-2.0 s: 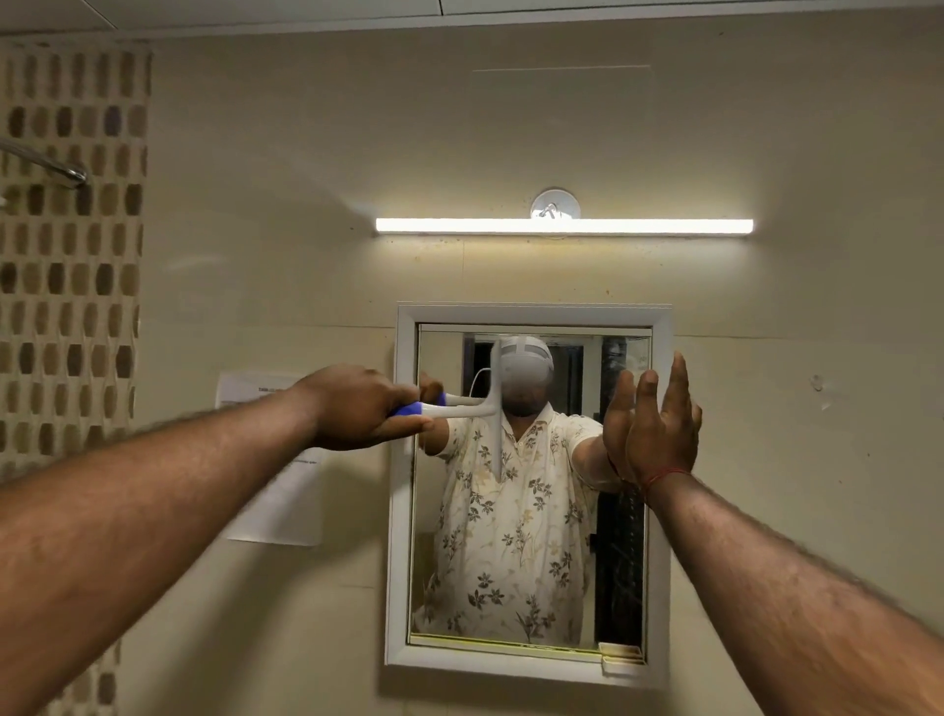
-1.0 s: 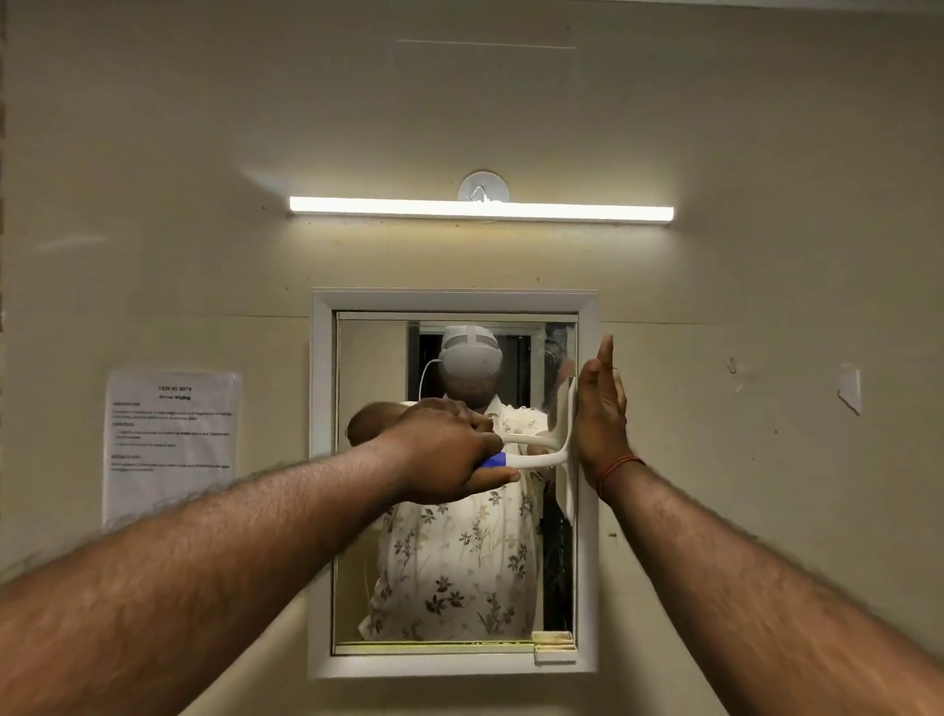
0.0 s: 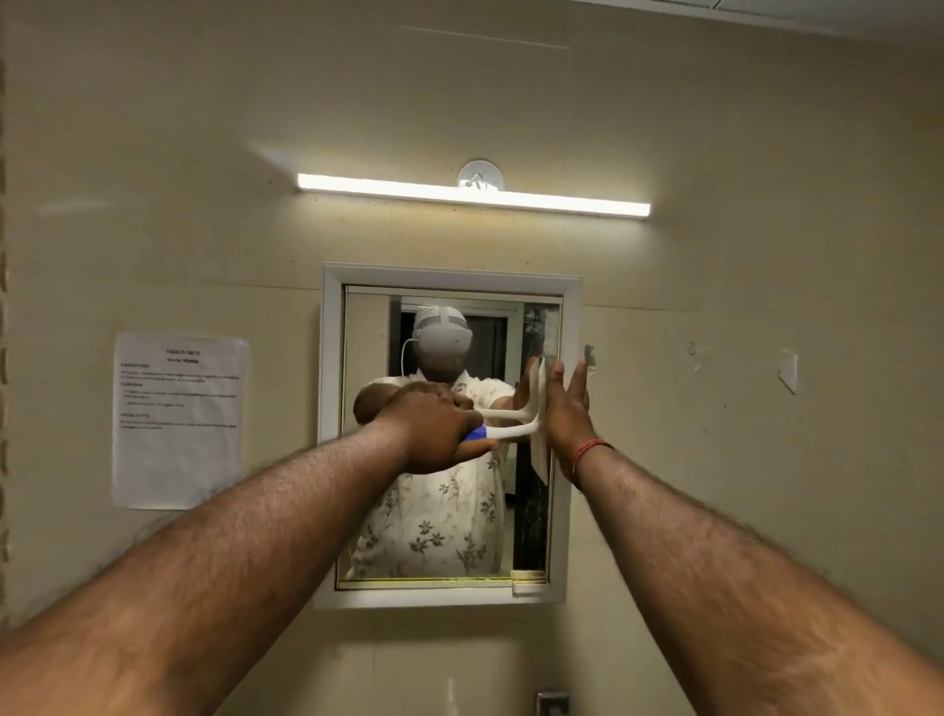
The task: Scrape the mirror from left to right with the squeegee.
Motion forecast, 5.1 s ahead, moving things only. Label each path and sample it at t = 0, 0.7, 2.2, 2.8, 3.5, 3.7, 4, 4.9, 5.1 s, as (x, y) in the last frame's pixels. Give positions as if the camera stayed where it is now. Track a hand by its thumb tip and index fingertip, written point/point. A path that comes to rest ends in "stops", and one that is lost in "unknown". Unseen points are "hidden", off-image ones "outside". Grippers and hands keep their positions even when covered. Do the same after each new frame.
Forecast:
white squeegee with blue grip: (518, 430) (418, 462) (314, 466) (505, 481) (529, 508) (529, 508) (530, 507) (525, 512) (491, 521)
left hand: (497, 445)/(473, 428) (382, 477)/(348, 471) (274, 486)/(242, 477) (476, 490)/(442, 489) (502, 520)/(471, 513) (500, 516)/(469, 512) (502, 516)/(477, 506) (496, 523)/(473, 512) (460, 531)/(438, 518)
right hand: (557, 360)/(583, 356) (538, 368)/(575, 378) (503, 395)/(545, 390) (589, 369)/(567, 398) (573, 420)/(577, 406) (568, 434)/(574, 409) (571, 436)/(576, 413) (567, 430)/(572, 417) (566, 429)/(570, 418)

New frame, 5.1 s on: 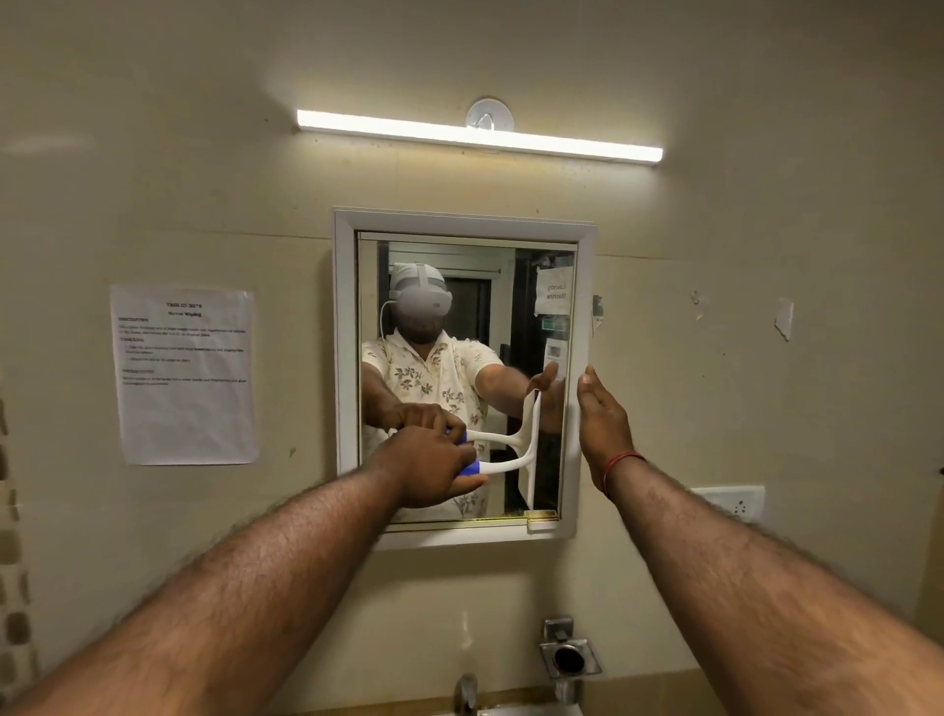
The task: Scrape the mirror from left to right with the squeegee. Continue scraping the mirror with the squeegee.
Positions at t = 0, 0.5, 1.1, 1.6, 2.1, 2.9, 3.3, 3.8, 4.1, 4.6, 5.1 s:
white squeegee with blue grip: (513, 464) (437, 478) (358, 479) (331, 482) (374, 388) (549, 273) (529, 272) (536, 272) (527, 294) (521, 381) (516, 429)
left hand: (486, 473)/(461, 463) (404, 491)/(375, 487) (316, 495)/(280, 488) (290, 499)/(254, 497) (348, 425)/(319, 446) (560, 303)/(551, 323) (543, 293)/(534, 318) (557, 293)/(532, 324) (546, 322)/(517, 342) (533, 423)/(510, 418) (529, 473)/(508, 469)
right hand: (585, 375)/(585, 365) (585, 375)/(586, 370) (585, 378)/(586, 376) (587, 381)/(585, 382) (582, 365)/(589, 368) (616, 283)/(592, 282) (595, 267)/(605, 251) (629, 231)/(596, 241) (623, 250)/(601, 252) (616, 267)/(603, 261) (595, 317)/(602, 297)

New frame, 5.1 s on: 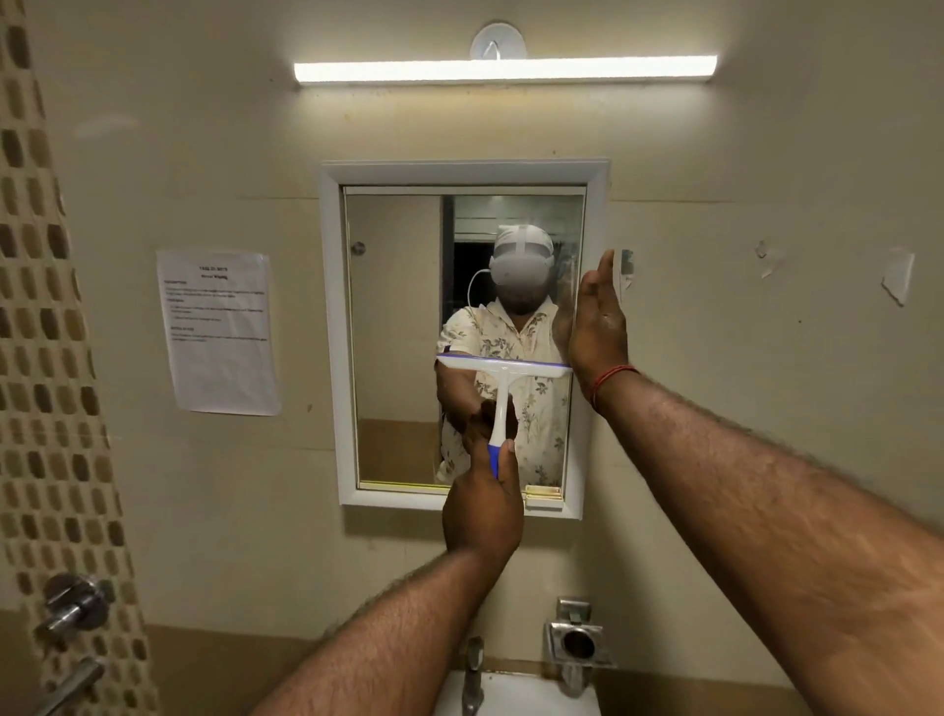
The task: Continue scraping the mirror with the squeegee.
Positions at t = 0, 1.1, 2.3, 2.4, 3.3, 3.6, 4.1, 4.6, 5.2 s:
white squeegee with blue grip: (501, 396) (500, 510) (477, 449) (469, 406) (450, 222) (451, 227) (471, 303) (457, 391) (448, 503)
left hand: (507, 443)/(493, 438) (501, 566)/(480, 556) (482, 502)/(472, 507) (471, 459)/(467, 459) (457, 259)/(466, 291) (458, 264)/(466, 291) (474, 355)/(458, 340) (459, 443)/(445, 432) (454, 558)/(441, 562)
right hand: (590, 269)/(610, 247) (581, 354)/(611, 313) (601, 351)/(599, 336) (598, 319)/(607, 308) (603, 191)/(609, 175) (603, 192)/(609, 172) (601, 215)/(606, 195) (598, 255)/(606, 234) (585, 359)/(598, 337)

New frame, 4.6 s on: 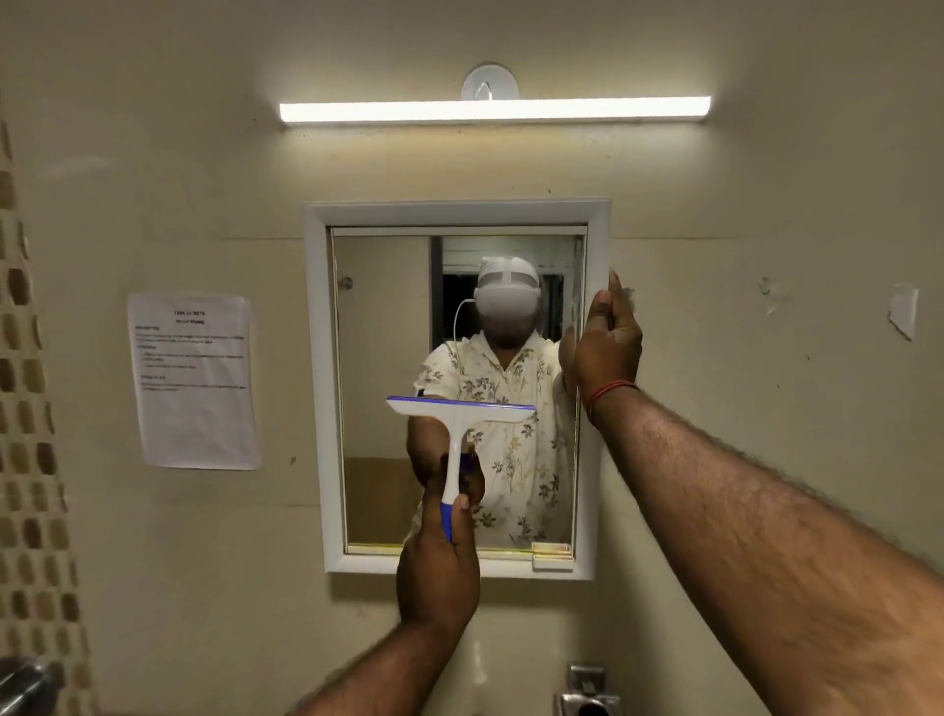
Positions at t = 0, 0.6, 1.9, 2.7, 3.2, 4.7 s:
white squeegee with blue grip: (456, 443) (448, 568) (413, 478) (389, 254) (399, 266) (397, 310)
left hand: (460, 504)/(443, 487) (456, 638)/(440, 637) (413, 537)/(420, 557) (393, 294)/(404, 328) (405, 304)/(420, 332) (399, 353)/(414, 377)
right hand: (604, 295)/(609, 273) (593, 405)/(604, 379) (610, 353)/(606, 339) (602, 253)/(609, 241) (603, 251)/(611, 235) (604, 278)/(609, 259)

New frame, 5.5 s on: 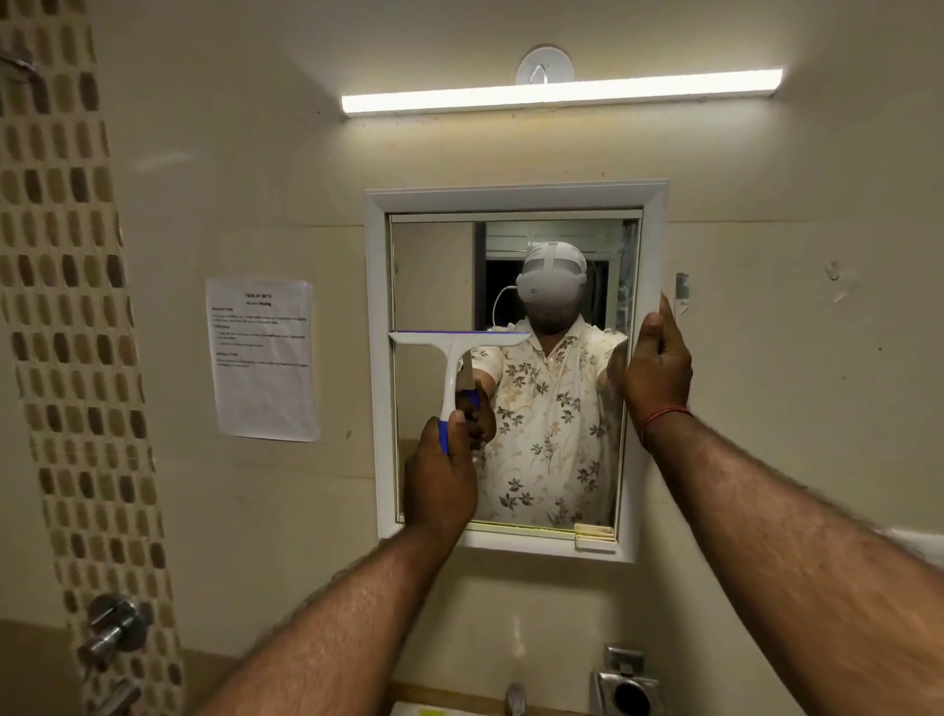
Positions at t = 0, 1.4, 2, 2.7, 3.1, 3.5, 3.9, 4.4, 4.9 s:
white squeegee with blue grip: (453, 369) (452, 503) (449, 563) (462, 622) (436, 707) (430, 680) (436, 548) (511, 346) (474, 333)
left hand: (456, 418)/(462, 440) (453, 560)/(449, 564) (448, 622)/(441, 648) (460, 687)/outside outside outside (426, 620)/(419, 652) (503, 417)/(493, 444) (470, 403)/(467, 430)
right hand: (653, 318)/(657, 298) (639, 480)/(641, 456) (620, 584)/(617, 566) outside outside (600, 707)/(586, 690) (595, 550)/(579, 530) (614, 333)/(612, 305) (586, 314)/(593, 287)

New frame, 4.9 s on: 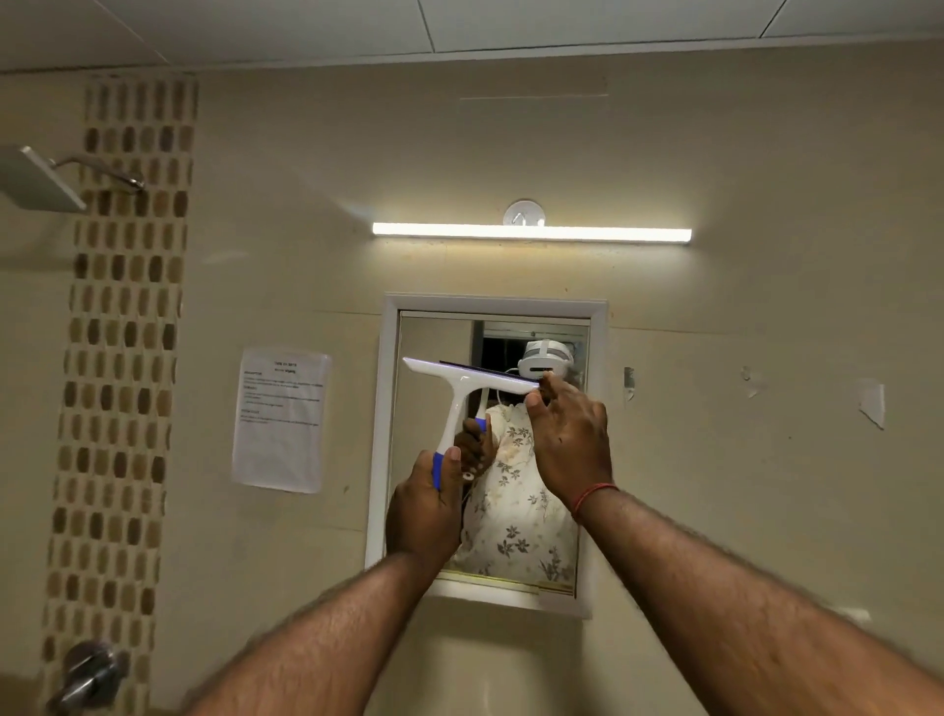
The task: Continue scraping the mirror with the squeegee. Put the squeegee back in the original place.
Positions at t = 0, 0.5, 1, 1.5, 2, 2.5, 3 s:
white squeegee with blue grip: (459, 403) (280, 454) (121, 620) outside outside outside outside
left hand: (452, 455)/(448, 478) (270, 499)/(266, 532) (108, 666)/(105, 690) outside outside outside outside
right hand: (538, 394)/(550, 375) (366, 446)/(386, 427) (187, 622)/(209, 601) outside outside outside outside

